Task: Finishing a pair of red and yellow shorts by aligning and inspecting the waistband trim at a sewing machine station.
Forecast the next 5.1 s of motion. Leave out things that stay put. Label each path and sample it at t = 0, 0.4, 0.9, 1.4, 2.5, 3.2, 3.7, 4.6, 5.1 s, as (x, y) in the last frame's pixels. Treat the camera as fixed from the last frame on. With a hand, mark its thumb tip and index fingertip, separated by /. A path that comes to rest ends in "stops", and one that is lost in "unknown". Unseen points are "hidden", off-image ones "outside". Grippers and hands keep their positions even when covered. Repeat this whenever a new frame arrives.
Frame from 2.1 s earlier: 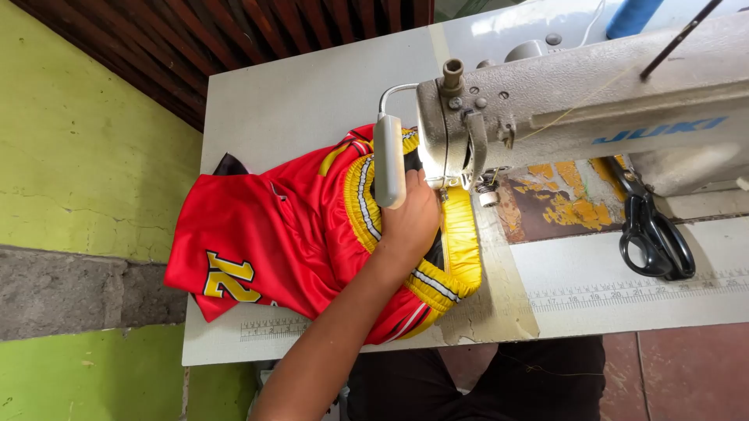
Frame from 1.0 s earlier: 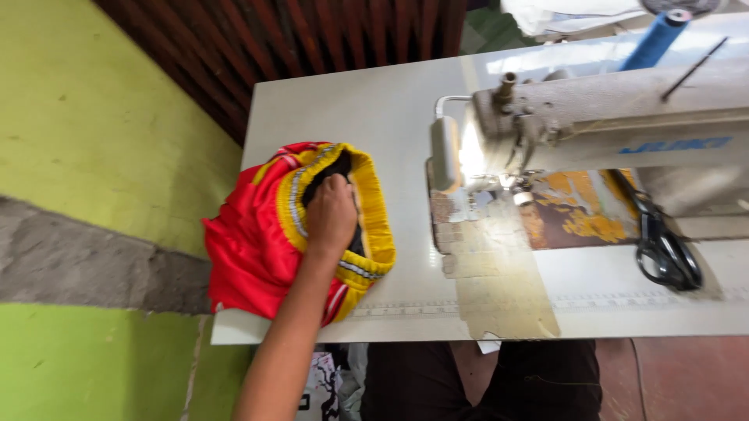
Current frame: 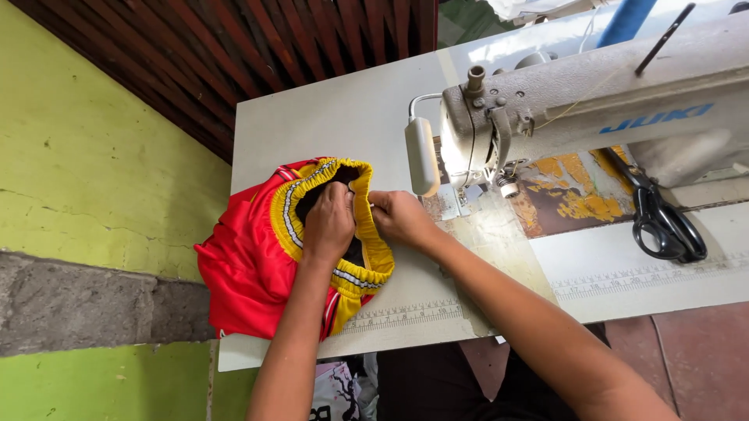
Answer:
red and yellow shorts: (290, 248) (293, 246) (320, 265) (316, 274) (324, 278) (324, 278) (322, 273) (312, 265) (325, 284)
left hand: (348, 190)/(347, 199) (359, 193)/(354, 197) (411, 204)/(409, 207) (430, 207)/(440, 201) (476, 238)/(483, 212) (528, 262)/(538, 216) (415, 227)/(432, 209) (403, 212)/(420, 194) (421, 225)/(426, 208)
right hand: (376, 212)/(364, 211) (401, 242)/(395, 251) (471, 203)/(472, 194) (479, 207)/(477, 202) (505, 241)/(509, 248) (533, 247)/(534, 256) (520, 288)/(523, 291) (474, 263)/(455, 248) (491, 289)/(458, 264)

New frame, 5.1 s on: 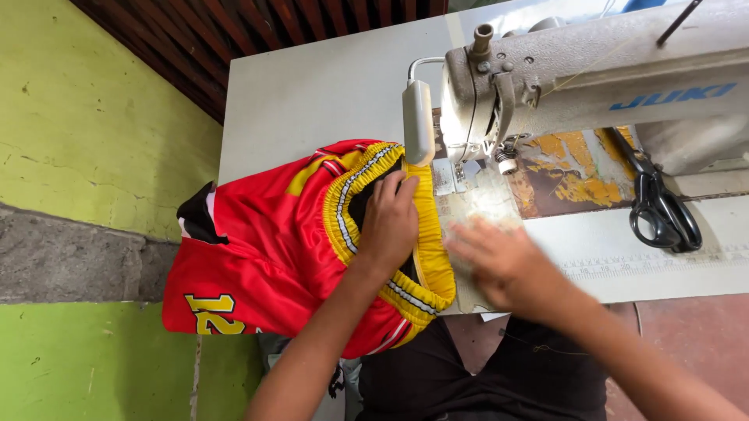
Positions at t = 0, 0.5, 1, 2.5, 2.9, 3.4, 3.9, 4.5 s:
red and yellow shorts: (310, 251) (322, 232) (315, 238) (295, 273) (309, 264) (300, 261) (311, 259) (327, 237)
left hand: (412, 198)/(419, 180) (436, 173)/(442, 150) (422, 178)/(426, 166) (416, 292)/(423, 279) (274, 258)/(290, 243) (347, 174)/(336, 178) (301, 137)/(309, 137) (434, 178)/(438, 154)
right hand: (478, 267)/(447, 239) (474, 290)/(458, 277) (465, 278)/(443, 265) (470, 256)/(449, 239) (359, 241)/(350, 227) (429, 356)/(420, 317) (446, 315)/(423, 285) (464, 292)/(449, 286)

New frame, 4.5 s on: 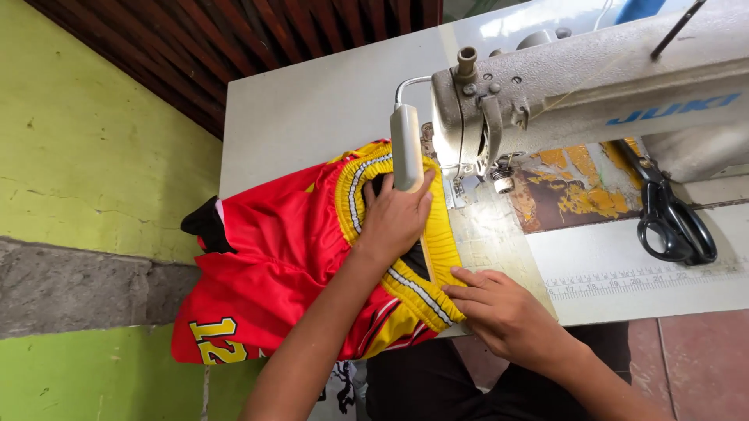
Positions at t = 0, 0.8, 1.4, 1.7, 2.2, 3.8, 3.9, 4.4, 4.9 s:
red and yellow shorts: (322, 260) (322, 231) (319, 229) (323, 234) (321, 235) (317, 234) stops
left hand: (429, 193)/(433, 168) (435, 157)/(436, 130) (421, 172)/(428, 154) (435, 180)/(435, 172) (449, 212)/(453, 193) (449, 211)/(450, 193) (449, 210)/(450, 193) (448, 207)/(451, 189) (431, 207)/(440, 204)
right hand: (464, 312)/(449, 305) (473, 287)/(456, 271) (476, 280)/(453, 259) (499, 190)/(491, 177) (513, 216)/(483, 189) unknown

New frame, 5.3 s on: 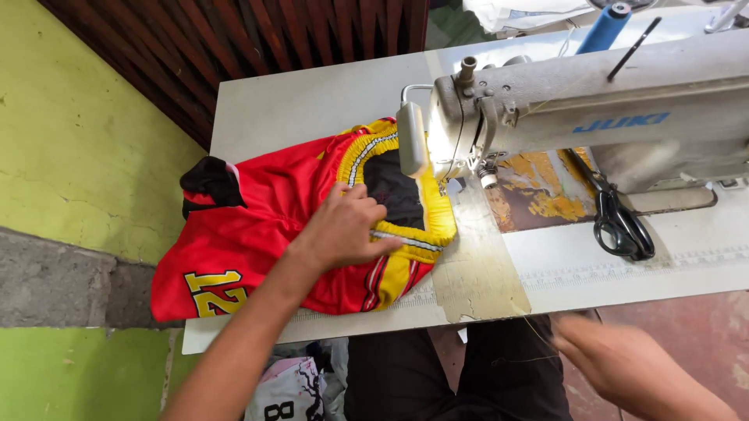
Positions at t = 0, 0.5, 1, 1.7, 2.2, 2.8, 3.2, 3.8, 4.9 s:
red and yellow shorts: (307, 230) (327, 255) (328, 258) (332, 281) (329, 267) (324, 233) (325, 206) (323, 171) (323, 238)
left hand: (399, 238)/(377, 228) (540, 334)/(542, 325) (434, 202)/(434, 198) (439, 202)/(435, 180) (437, 193)/(432, 173) (427, 162)/(424, 138) (421, 140)/(423, 116) (407, 111)/(409, 89) (457, 394)/(394, 362)
right hand: (559, 338)/(586, 358) (494, 338)/(478, 318) (476, 325)/(454, 313) outside outside/(462, 406) (455, 372)/(460, 359) (453, 323)/(449, 315) (446, 266)/(444, 263) (447, 272)/(426, 260)

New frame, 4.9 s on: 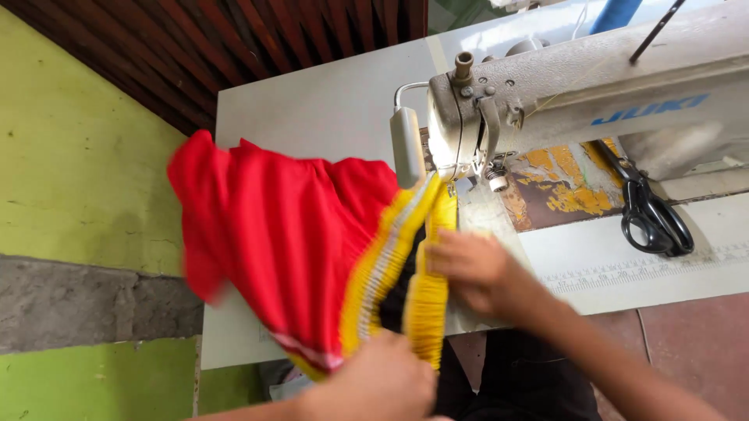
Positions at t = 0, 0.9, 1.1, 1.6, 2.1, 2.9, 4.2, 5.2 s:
red and yellow shorts: (322, 251) (323, 290) (330, 302) (333, 288) (324, 259) (319, 214) (328, 233) (332, 299)
left hand: (465, 413)/(401, 377) (446, 201)/(441, 175) (444, 201)/(442, 171) (443, 184)/(434, 157) (403, 146)/(417, 131) (406, 112)/(410, 90) (336, 208)/(326, 203) (443, 202)/(438, 196)
right hand: (454, 279)/(431, 267) (486, 399)/(466, 389) outside outside/(481, 408) (468, 369)/(468, 355) (454, 284)/(452, 281) (462, 231)/(446, 226) (486, 336)/(464, 334)

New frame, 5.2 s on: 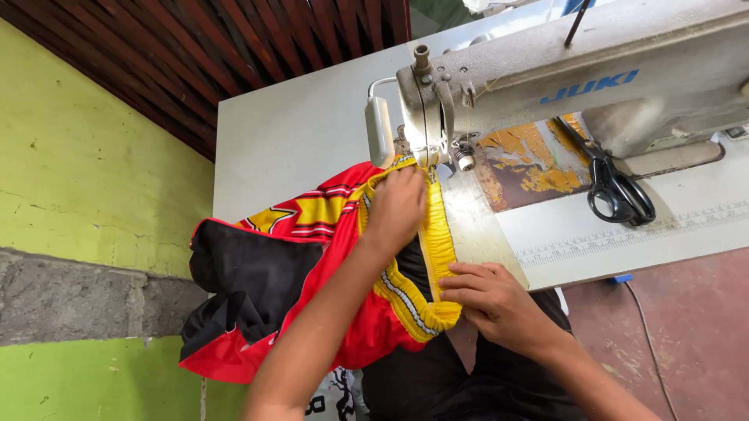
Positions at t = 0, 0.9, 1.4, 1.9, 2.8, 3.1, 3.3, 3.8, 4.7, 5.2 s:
red and yellow shorts: (322, 275) (335, 282) (327, 259) (322, 237) (308, 190) (306, 176) (302, 173) (296, 205) (317, 252) (328, 281)
left hand: (421, 185)/(417, 179) (425, 177)/(419, 158) (416, 156)/(409, 135) (392, 149)/(401, 119) (385, 92)/(382, 75) (378, 79)/(374, 64) (373, 77)/(369, 64) (377, 281)/(341, 267) (423, 184)/(421, 174) (425, 183)/(422, 161)
right hand: (463, 301)/(442, 300) (469, 405)/(467, 394) (456, 357)/(463, 351) (446, 307)/(440, 302) (428, 239)/(427, 235) (425, 220)/(427, 219) (426, 212)/(430, 211) (439, 217)/(420, 210) (455, 303)/(436, 297) outside/(461, 412)

